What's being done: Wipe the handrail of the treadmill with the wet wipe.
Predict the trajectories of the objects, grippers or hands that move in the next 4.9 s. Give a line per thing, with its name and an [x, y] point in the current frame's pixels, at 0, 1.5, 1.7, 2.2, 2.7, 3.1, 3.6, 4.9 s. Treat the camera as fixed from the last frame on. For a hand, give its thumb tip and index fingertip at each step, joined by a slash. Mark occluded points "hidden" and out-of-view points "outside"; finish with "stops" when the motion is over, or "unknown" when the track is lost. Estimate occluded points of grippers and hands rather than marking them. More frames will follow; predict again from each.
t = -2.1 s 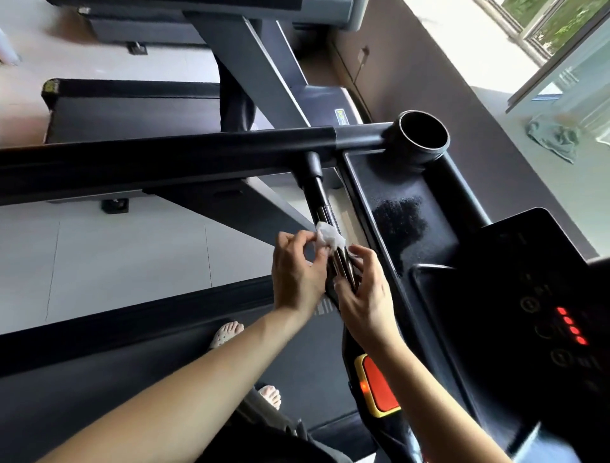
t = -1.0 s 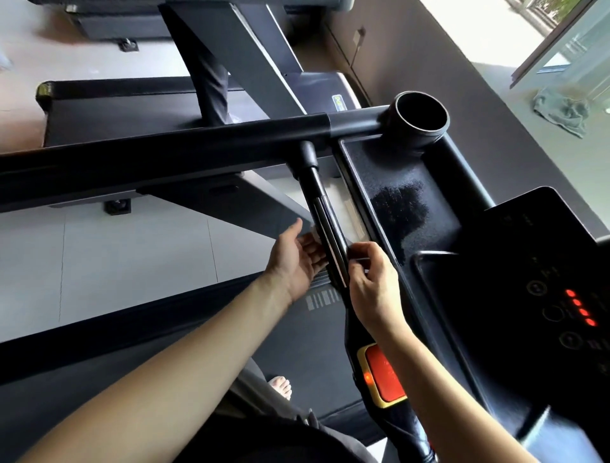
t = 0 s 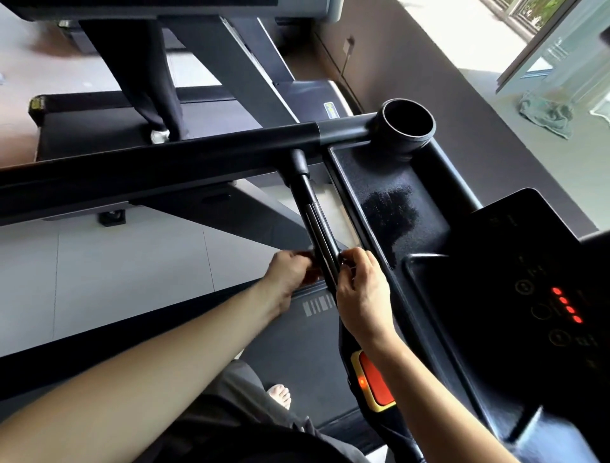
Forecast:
white wet wipe: hidden [317, 244] [306, 222] [306, 229] [314, 237] [316, 238] [314, 224] [314, 198]
left hand: [312, 268]/[322, 264] [335, 255]/[328, 252] [331, 226]/[315, 229] [329, 237]/[322, 239] [332, 243]/[313, 256] [316, 229]/[319, 257] [324, 225]/[318, 239] [321, 201]/[306, 194]

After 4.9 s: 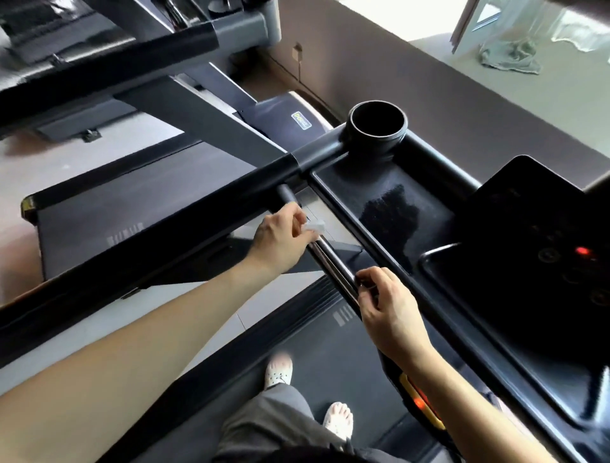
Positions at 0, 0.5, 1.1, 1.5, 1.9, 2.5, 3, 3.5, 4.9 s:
white wet wipe: [313, 228] [343, 258] [344, 251] [338, 244] [334, 256] [330, 285] [322, 228] [314, 240] [298, 226]
left hand: [320, 229]/[303, 227] [335, 245]/[334, 255] [336, 248]/[326, 247] [345, 243]/[319, 238] [337, 250]/[330, 252] [293, 230]/[297, 227] [297, 235]/[303, 228] [286, 233]/[296, 223] [264, 221]/[260, 215]
right hand: [362, 288]/[356, 282] [360, 287]/[359, 282] [360, 283]/[359, 282] [362, 282]/[359, 282] [342, 253]/[334, 249] [337, 243]/[326, 280] [326, 226]/[323, 247] [318, 244]/[316, 244] [306, 229]/[306, 237]

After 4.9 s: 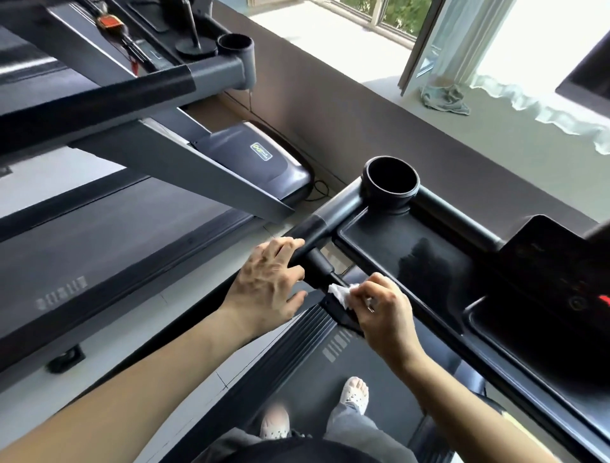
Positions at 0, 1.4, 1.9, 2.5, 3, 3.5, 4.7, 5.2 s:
white wet wipe: [341, 294] [333, 269] [355, 283] [354, 290] [329, 306] [348, 301] [326, 288] [325, 279]
left hand: [305, 294]/[296, 286] [311, 296]/[296, 284] [312, 295]/[297, 285] [323, 284]/[315, 282] [324, 300]/[315, 306] [349, 304]/[356, 320] [337, 278]/[351, 285] [338, 258]/[348, 277]
right hand: [349, 296]/[354, 306] [335, 270]/[335, 285] [358, 286]/[359, 303] [359, 279]/[362, 288] [374, 298]/[368, 303] [382, 324]/[378, 326] [390, 331]/[385, 334] [393, 338]/[391, 340]

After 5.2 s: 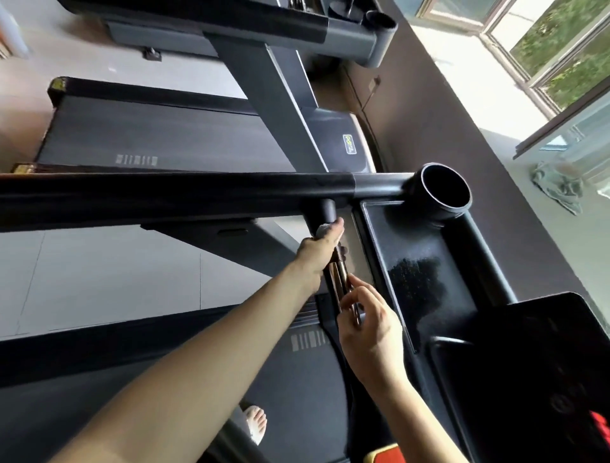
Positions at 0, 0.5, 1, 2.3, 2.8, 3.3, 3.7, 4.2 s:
white wet wipe: [324, 231] [311, 252] [325, 221] [326, 218] [315, 195] [303, 211] [324, 215] [340, 222]
left hand: [347, 219]/[345, 244] [327, 247]/[314, 272] [319, 208]/[327, 227] [317, 215]/[317, 229] [303, 218]/[317, 229] [298, 213]/[312, 224] [305, 216]/[314, 230] [307, 216]/[318, 225]
right hand: [348, 311]/[344, 308] [346, 296]/[348, 288] [329, 220]/[329, 227] [337, 215]/[339, 227] [325, 200]/[324, 206] [308, 241]/[301, 230] [340, 204]/[334, 217] [343, 225]/[338, 230]

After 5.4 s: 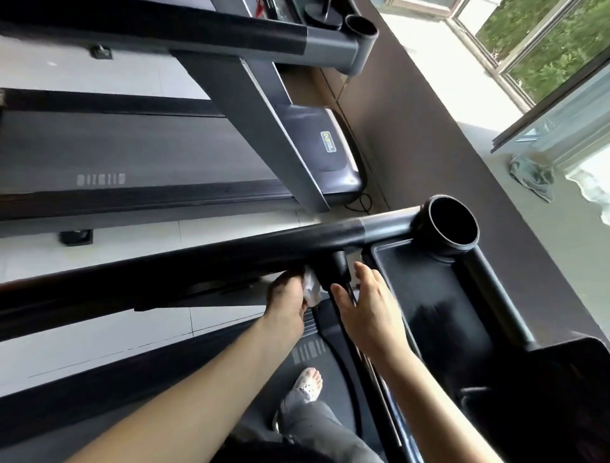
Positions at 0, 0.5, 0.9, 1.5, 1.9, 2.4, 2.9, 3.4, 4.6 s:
white wet wipe: [311, 286] [312, 285] [321, 297] [320, 291] [321, 307] [309, 288] [326, 282] [332, 266] [317, 298]
left hand: [309, 278]/[314, 277] [311, 273]/[319, 273] [321, 283]/[327, 274] [317, 287]/[322, 277] [323, 279]/[327, 278] [300, 282]/[312, 275] [330, 286]/[330, 287] [322, 272]/[326, 275] [311, 289]/[324, 292]
right hand: [334, 285]/[351, 265] [331, 290]/[341, 277] [331, 290]/[343, 276] [333, 289]/[343, 280] [333, 291]/[341, 281] [334, 291]/[341, 277] [339, 288]/[342, 274] [356, 277]/[345, 276] [337, 290]/[346, 276]

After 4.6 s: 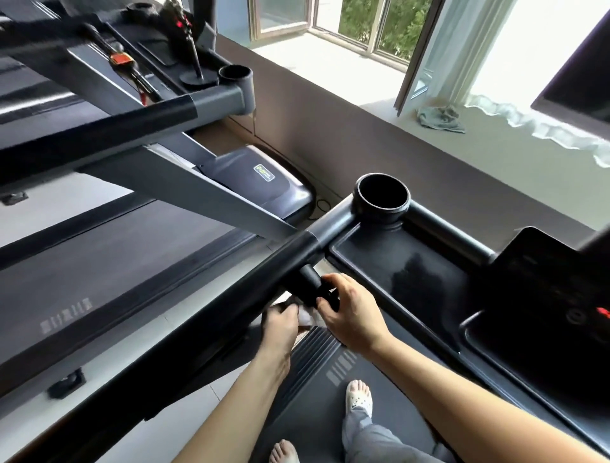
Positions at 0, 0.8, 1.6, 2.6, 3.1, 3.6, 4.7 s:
white wet wipe: [307, 315] [364, 260] [333, 236] [343, 208] [329, 225] [325, 225] [306, 248]
left hand: [299, 311]/[310, 307] [333, 249]/[332, 250] [302, 253]/[294, 240] [301, 253]/[295, 240] [315, 263]/[296, 242] [310, 259]/[295, 241] [295, 240]/[296, 241]
right hand: [318, 300]/[320, 283] [368, 248]/[370, 254] [326, 254]/[316, 253] [349, 218]/[346, 216] [335, 224]/[333, 229] [323, 239]/[318, 238] [313, 245]/[315, 250]

